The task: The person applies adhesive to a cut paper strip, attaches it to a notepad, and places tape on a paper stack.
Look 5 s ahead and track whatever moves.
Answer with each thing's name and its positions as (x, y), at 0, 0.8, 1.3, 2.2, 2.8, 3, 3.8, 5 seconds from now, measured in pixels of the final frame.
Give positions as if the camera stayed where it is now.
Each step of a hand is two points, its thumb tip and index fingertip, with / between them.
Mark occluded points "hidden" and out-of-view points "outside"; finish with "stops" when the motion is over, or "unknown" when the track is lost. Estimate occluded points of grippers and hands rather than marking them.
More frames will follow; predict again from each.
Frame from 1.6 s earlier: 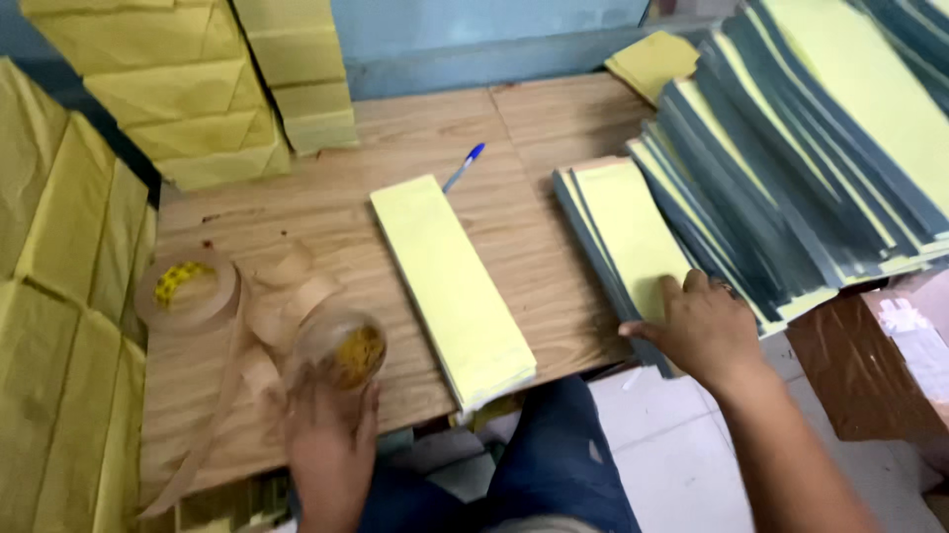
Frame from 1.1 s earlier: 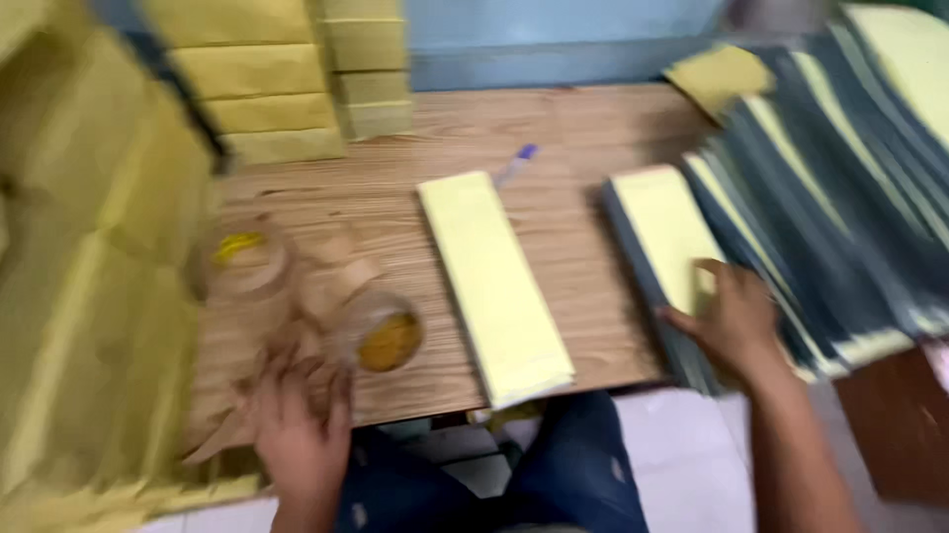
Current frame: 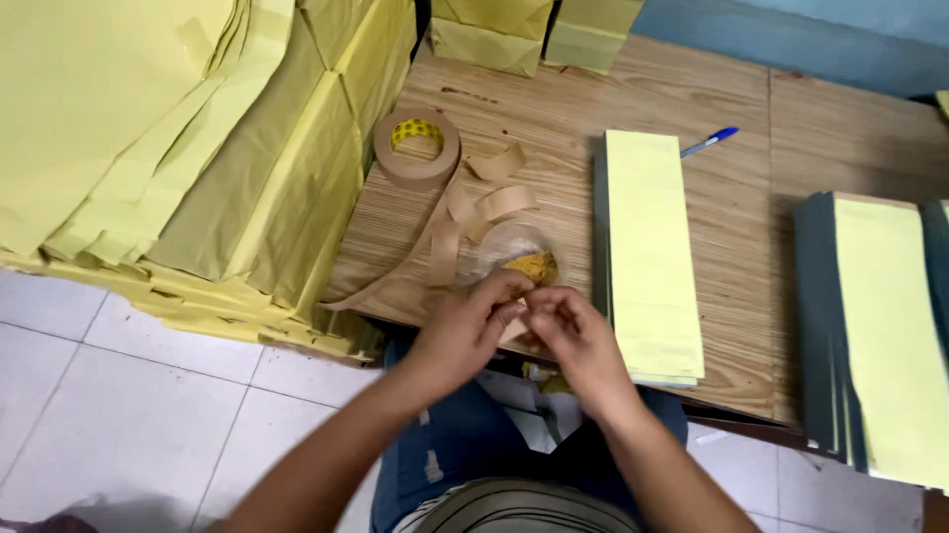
brown paper tape strip: (513, 324) (520, 279) (541, 258) (479, 303) (636, 400) (665, 397) (662, 382) (699, 378)
left hand: (526, 303)/(530, 280) (513, 299)/(511, 275) (552, 327)/(551, 265) (474, 284)/(472, 294) (607, 386)/(599, 391) (628, 384)/(618, 400) (624, 370)/(613, 389) (691, 401)/(681, 371)
right hand: (530, 317)/(525, 300) (536, 269)/(549, 268) (562, 251)/(573, 247) (494, 330)/(480, 281) (675, 407)/(679, 411) (711, 392)/(704, 401) (702, 370)/(699, 394) (745, 378)/(741, 357)

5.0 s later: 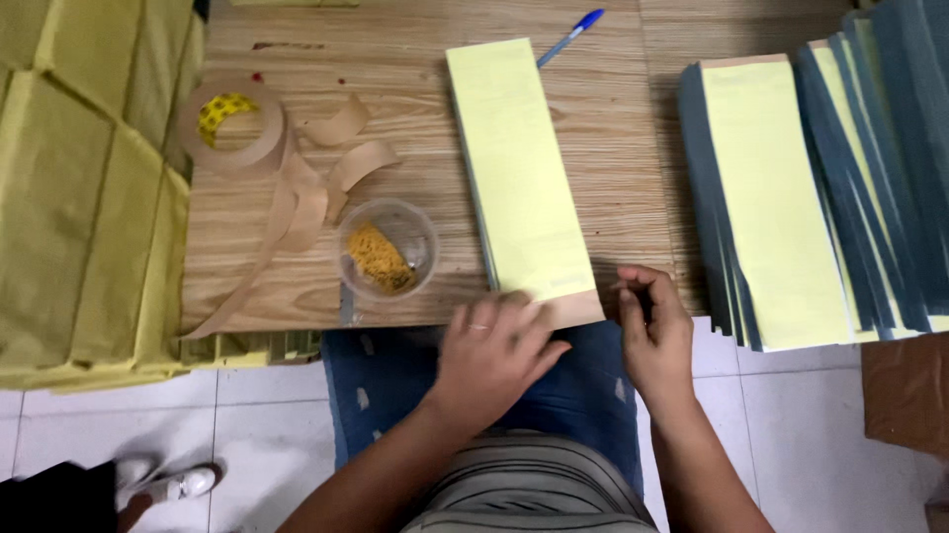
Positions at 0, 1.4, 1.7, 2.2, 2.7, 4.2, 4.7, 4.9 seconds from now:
brown paper tape strip: (569, 311) (554, 99) (508, 121) hidden hidden hidden (772, 51) (761, 56)
yellow notepad with cardboard back: (520, 175) (553, 333) (518, 268) (522, 267) (523, 276) (697, 184) (793, 179) (787, 198)
left hand: (567, 337)/(550, 310) (573, 125)/(559, 127) (486, 126)/(501, 117) (508, 104)/(505, 111) (522, 140)/(523, 122) (545, 277)/(542, 237) (546, 330)/(539, 294) (542, 328)/(537, 293)
right hand: (628, 292)/(620, 272) (597, 147)/(625, 133) (517, 129)/(519, 121) (522, 126)/(527, 120) (544, 156)/(533, 149) (741, 262)/(789, 185) (735, 275)/(789, 236) (734, 254)/(810, 232)

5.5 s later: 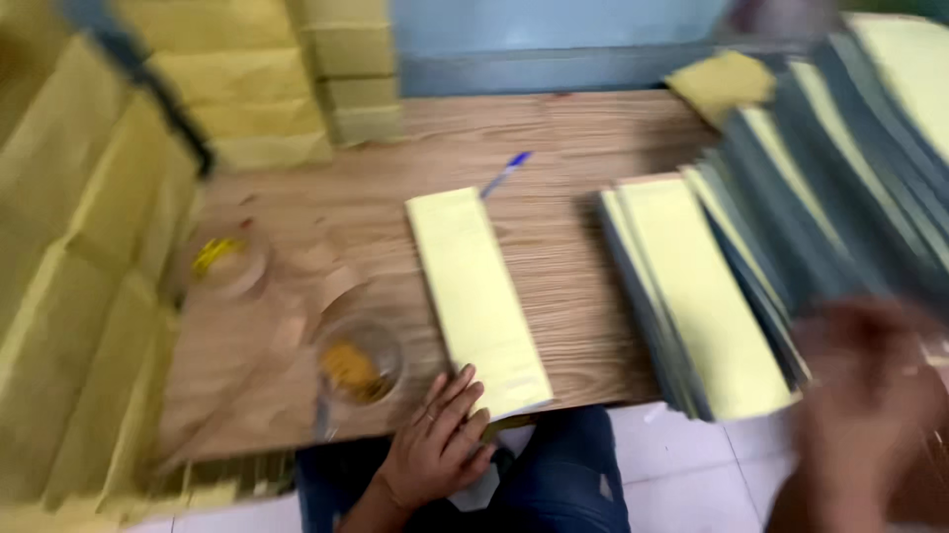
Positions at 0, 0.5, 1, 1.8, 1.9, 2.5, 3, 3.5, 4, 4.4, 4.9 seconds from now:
brown paper tape strip: (338, 284) (347, 277) (404, 363) (373, 337) (374, 340) (348, 376) (325, 407) (481, 458) (510, 425) stops
left hand: (492, 446)/(486, 417) (344, 306)/(327, 280) (381, 393)/(362, 367) (358, 411)/(344, 355) (352, 410)/(341, 365) (335, 382)/(320, 390) (306, 414)/(298, 431) (434, 463)/(431, 468) (473, 428)/(466, 455) stops
right hand: (825, 332)/(836, 311) (521, 403)/(518, 406) (412, 362)/(401, 355) (381, 321)/(382, 316) (380, 321)/(382, 318) (337, 416)/(336, 344) (349, 417)/(301, 380) (508, 441)/(509, 444) (548, 401)/(558, 427) (551, 398)/(560, 425) (548, 400)/(560, 407)

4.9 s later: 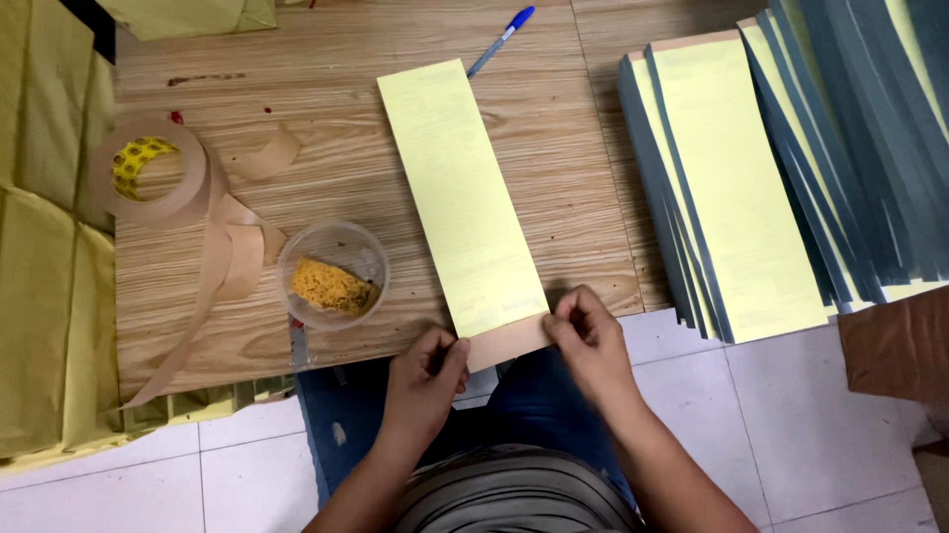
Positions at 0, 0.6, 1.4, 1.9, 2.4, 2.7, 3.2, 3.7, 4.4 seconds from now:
brown paper tape strip: (507, 342) (504, 344) (521, 337) (481, 251) (450, 183) (434, 149) hidden hidden hidden
yellow notepad with cardboard back: (461, 197) (461, 197) (461, 197) (472, 222) (503, 372) (461, 296) (482, 305) (490, 311) (461, 307)
left hand: (464, 344)/(458, 370) (465, 342)/(465, 360) (494, 353)/(510, 334) (489, 398)/(504, 373) (475, 405)/(470, 353) (450, 163)/(444, 140) (436, 161)/(439, 148) (449, 169)/(456, 144) (445, 176)/(448, 183)
right hand: (548, 318)/(561, 325) (544, 314)/(582, 268) (550, 369)/(536, 318) (522, 376)/(513, 360) (889, 516)/(650, 350) (484, 160)/(482, 153) (470, 155)/(463, 151) (468, 176)/(468, 168) (485, 172)/(482, 188)

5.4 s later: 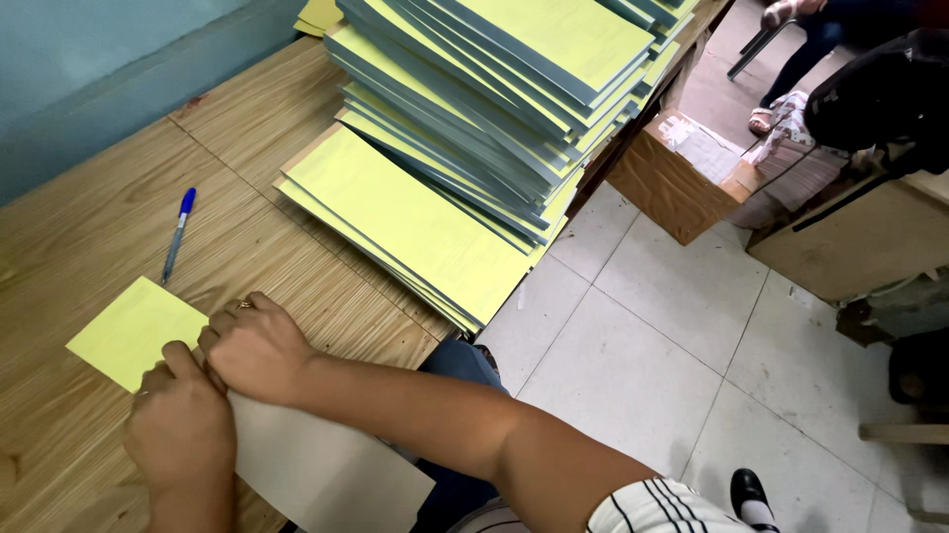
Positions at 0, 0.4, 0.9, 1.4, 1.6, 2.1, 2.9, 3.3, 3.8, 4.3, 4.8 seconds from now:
brown paper tape strip: hidden hidden (201, 348) (186, 349) (224, 281) (299, 145) (307, 141) stops
brown paper tape strip: outside outside outside outside outside outside outside outside outside (116, 515) (120, 528)
yellow notepad with cardboard back: (311, 456) (330, 448) (296, 452) (296, 444) (349, 273) (381, 221) (406, 217) stops
left hand: (204, 358)/(179, 373) (197, 380)/(145, 373) (180, 389)/(153, 364) (196, 437)/(113, 418) outside outside outside outside outside outside outside
right hand: (226, 345)/(225, 349) (251, 361)/(252, 352) (361, 455)/(372, 441) (346, 466)/(327, 424) (452, 308)/(383, 245) (395, 305)/(397, 239) (417, 274)/(446, 205) (405, 309)/(420, 237) outside outside/(77, 514) outside/(42, 529)

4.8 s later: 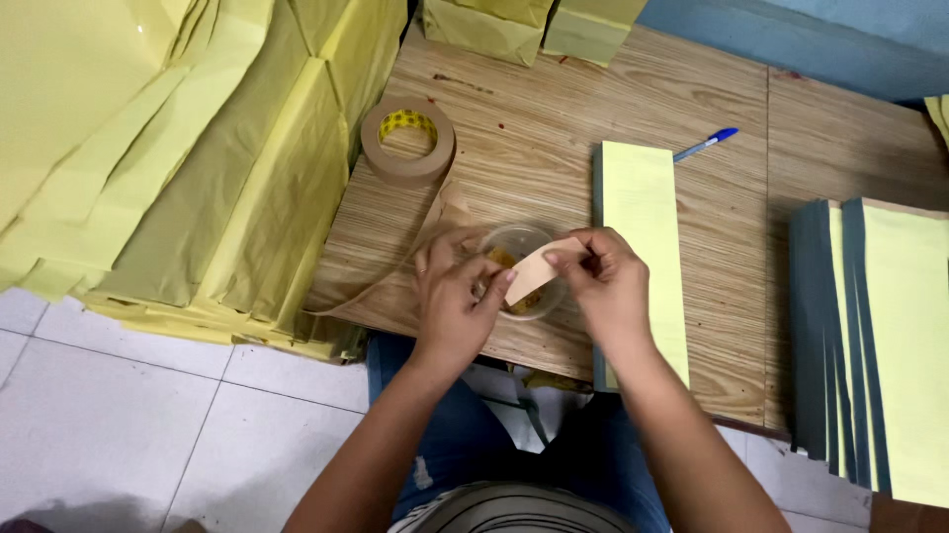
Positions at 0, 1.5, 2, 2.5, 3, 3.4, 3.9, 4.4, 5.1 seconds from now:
brown paper tape strip: (535, 269) (647, 406) (645, 397) (645, 397) (651, 397) (666, 396) hidden hidden (669, 186)
yellow notepad with cardboard back: (644, 262) (644, 262) (644, 262) (644, 262) (644, 262) (644, 262) (651, 273) (703, 260) (618, 317)
left hand: (513, 271)/(502, 279) (626, 394)/(614, 408) (622, 384)/(607, 401) (619, 385)/(607, 403) (614, 385)/(606, 401) (603, 373)/(598, 387) (675, 423)/(678, 409) (821, 400)/(847, 388) (665, 193)/(672, 178)
right hand: (552, 255)/(564, 238) (691, 404)/(683, 415) (691, 394)/(684, 413) (687, 391)/(686, 415) (659, 382)/(726, 354) (731, 393)/(748, 358) (657, 429)/(665, 388) (865, 380)/(816, 362) (660, 194)/(662, 185)

